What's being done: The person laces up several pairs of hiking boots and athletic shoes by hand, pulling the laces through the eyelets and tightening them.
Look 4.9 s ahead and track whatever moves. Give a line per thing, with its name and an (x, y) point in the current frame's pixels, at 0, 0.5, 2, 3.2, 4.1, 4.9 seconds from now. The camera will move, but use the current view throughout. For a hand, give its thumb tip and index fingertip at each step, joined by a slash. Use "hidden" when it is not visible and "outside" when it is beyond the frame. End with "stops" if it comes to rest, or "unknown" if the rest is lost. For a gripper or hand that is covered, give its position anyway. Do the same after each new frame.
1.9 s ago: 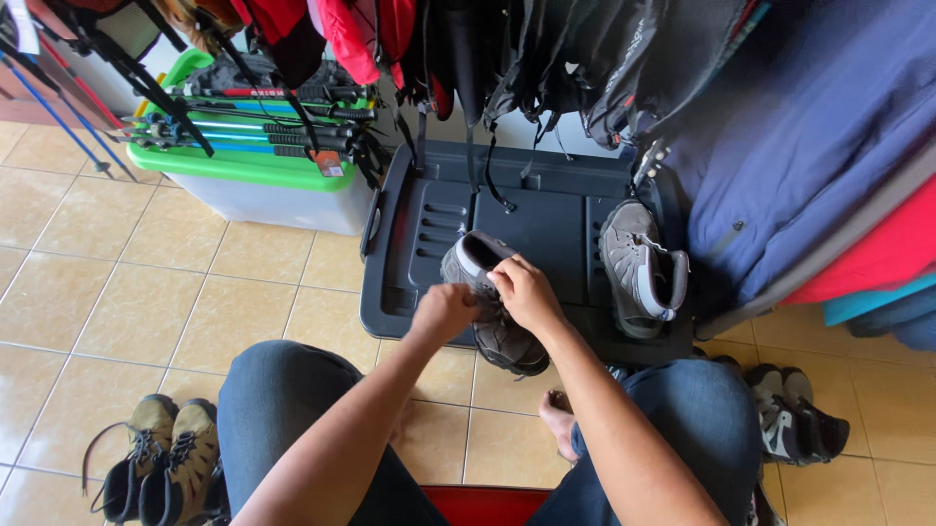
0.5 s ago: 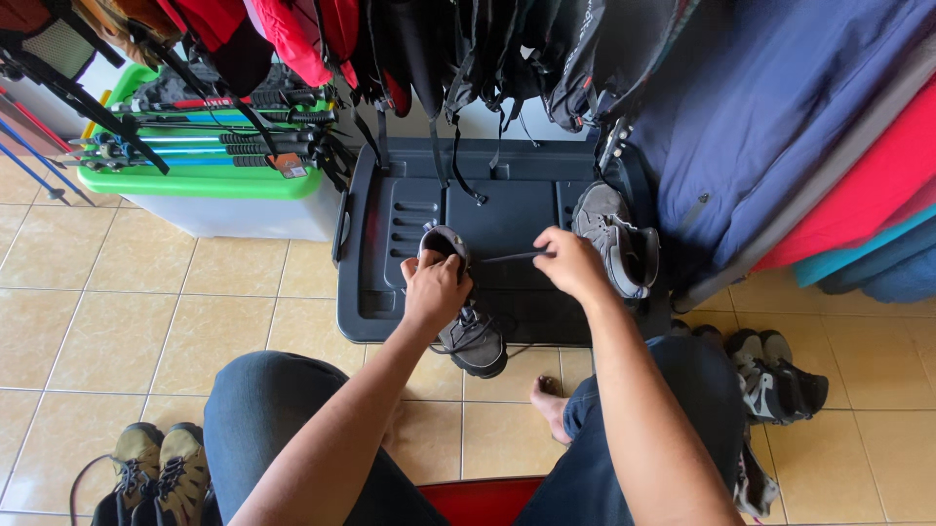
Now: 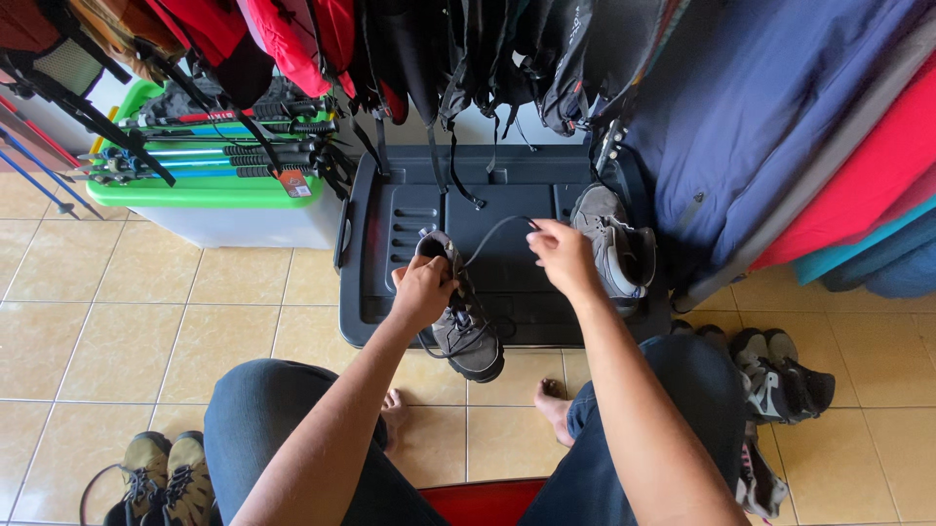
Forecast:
black shoelace: (474, 285) (466, 310) (465, 311) (473, 310) (461, 313) (470, 316)
left hand: (458, 283)/(447, 277) (468, 261)/(452, 271) (455, 263)/(452, 269) (447, 261)/(446, 269) (451, 264)/(448, 269) (457, 271)/(454, 273)
right hand: (530, 239)/(530, 221) (468, 282)/(467, 274) (467, 284)/(466, 285) (508, 308)/(508, 312) (468, 291)/(472, 284) (505, 302)/(506, 314)

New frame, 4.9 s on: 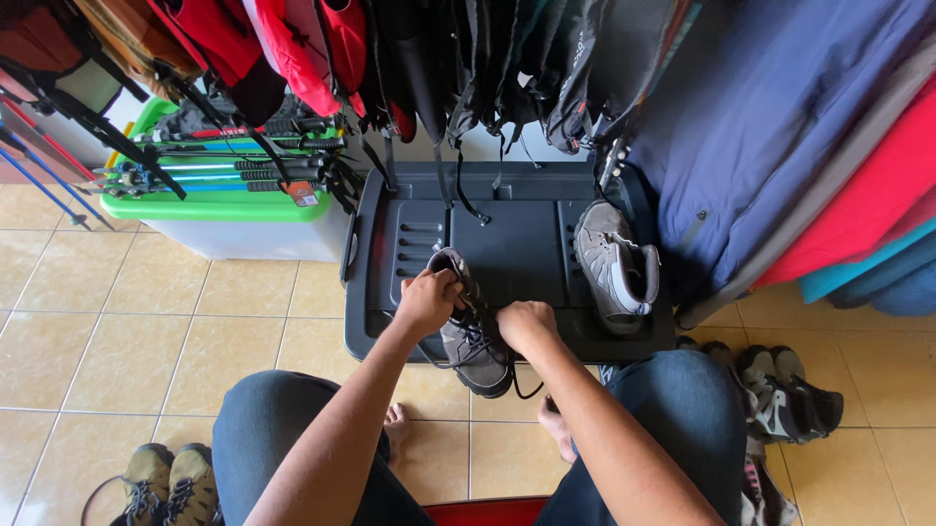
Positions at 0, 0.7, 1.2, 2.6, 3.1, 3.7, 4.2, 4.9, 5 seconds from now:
black shoelace: (474, 330) (469, 333) (461, 333) (499, 328) (495, 329) (489, 330) (486, 329) (484, 325) (478, 326)
left hand: (461, 285)/(458, 288) (457, 279)/(453, 288) (458, 276)/(455, 283) (473, 306)/(471, 296) (466, 313)/(464, 304) (464, 310)/(465, 299) (466, 306)/(461, 298) (473, 309)/(466, 299) (475, 308)/(468, 298)
right hand: (509, 317)/(510, 329) (472, 300)/(472, 302) (467, 295)/(473, 294) (530, 286)/(533, 289) (536, 286)/(539, 287) (517, 304)/(516, 307) (535, 287)/(538, 285) (504, 272)/(513, 259) (482, 283)/(500, 278)

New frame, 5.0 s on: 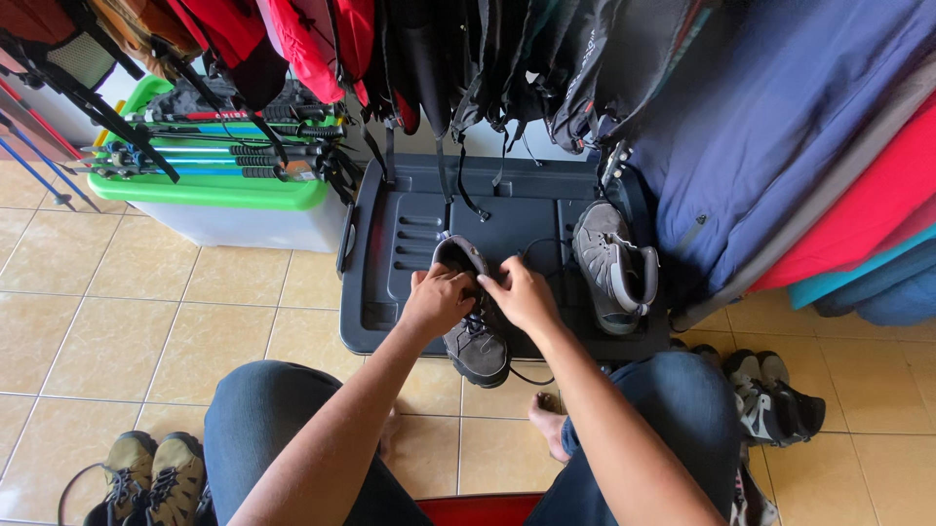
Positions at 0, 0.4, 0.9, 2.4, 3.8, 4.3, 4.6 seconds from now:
left hand: (474, 303)/(467, 293) (461, 289)/(457, 282) (450, 270)/(442, 271) (476, 296)/(473, 287) (480, 294)/(480, 255) (438, 263)/(432, 263) (481, 293)/(478, 285)
right hand: (483, 278)/(500, 274) (492, 284)/(491, 292) stops

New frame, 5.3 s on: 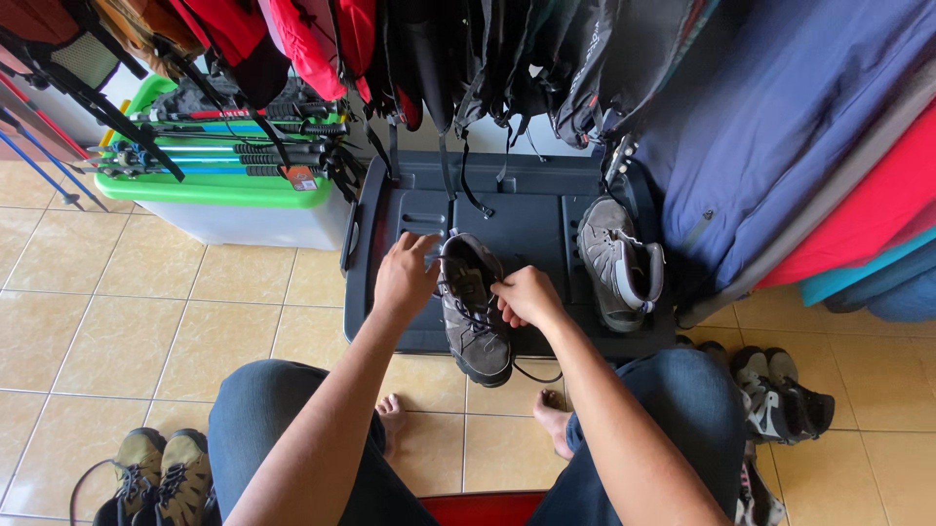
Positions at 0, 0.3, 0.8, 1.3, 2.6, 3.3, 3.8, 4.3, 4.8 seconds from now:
left hand: (438, 264)/(439, 242) (451, 291)/(460, 270) (452, 339)/(460, 272) (447, 294)/(457, 278) (450, 297)/(460, 285) (447, 295)/(455, 285) stops
right hand: (495, 291)/(498, 309) (466, 305)/(464, 298) (470, 303)/(469, 300) (505, 286)/(503, 285) (487, 289)/(478, 281) (545, 291)/(543, 281) (490, 302)/(490, 308) (480, 302)/(476, 293) (510, 293)/(510, 299)

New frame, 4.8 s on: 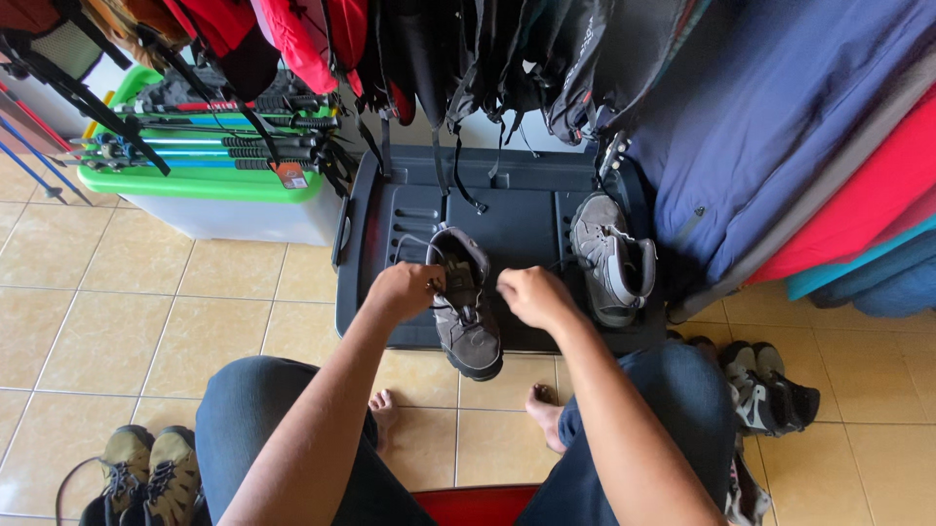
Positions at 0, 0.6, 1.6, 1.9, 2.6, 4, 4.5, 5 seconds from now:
left hand: (433, 290)/(445, 277) (455, 284)/(450, 270) (472, 309)/(457, 303) (465, 302)/(457, 298) (453, 284)/(450, 279) (475, 309)/(476, 299) (447, 272)/(442, 261) (474, 293)/(468, 288)
right hand: (503, 289)/(502, 295) (493, 294)/(504, 300) (486, 289)/(487, 295) (488, 293)/(489, 299) (493, 288)/(497, 298) (487, 295)/(495, 305) stops

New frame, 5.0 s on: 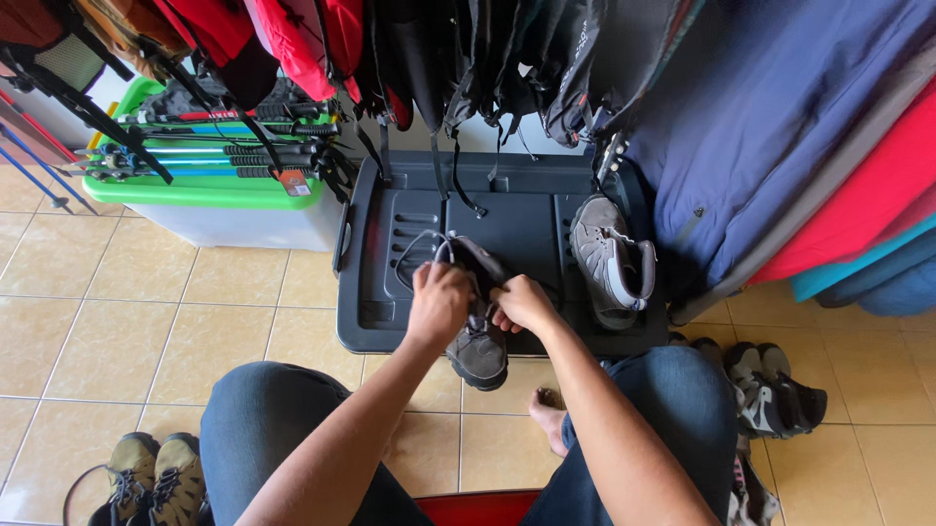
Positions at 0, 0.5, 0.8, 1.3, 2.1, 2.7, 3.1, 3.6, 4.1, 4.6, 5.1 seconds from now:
black shoelace: (471, 319) (469, 313) (466, 312) (462, 307) (461, 303) (459, 301) (459, 301) (456, 311) (454, 306) (459, 313) (432, 293)
left hand: (474, 295)/(468, 291) (476, 298)/(487, 277) (478, 309)/(478, 301) (474, 303)/(474, 292) (472, 296)/(473, 292) (474, 301)/(470, 291) (480, 305)/(477, 293) (452, 281)/(446, 276) (467, 292)/(464, 285) (452, 267)/(448, 265) (409, 240)/(405, 238)
right hand: (492, 295)/(492, 313) (488, 294)/(488, 318) (486, 296)/(489, 314) (486, 296)/(491, 314) (484, 295)/(489, 313) (487, 295)/(492, 315) (485, 296)/(491, 315) (485, 294)/(490, 314) (485, 296)/(490, 316) (487, 299)/(493, 318) (472, 304)/(476, 298)

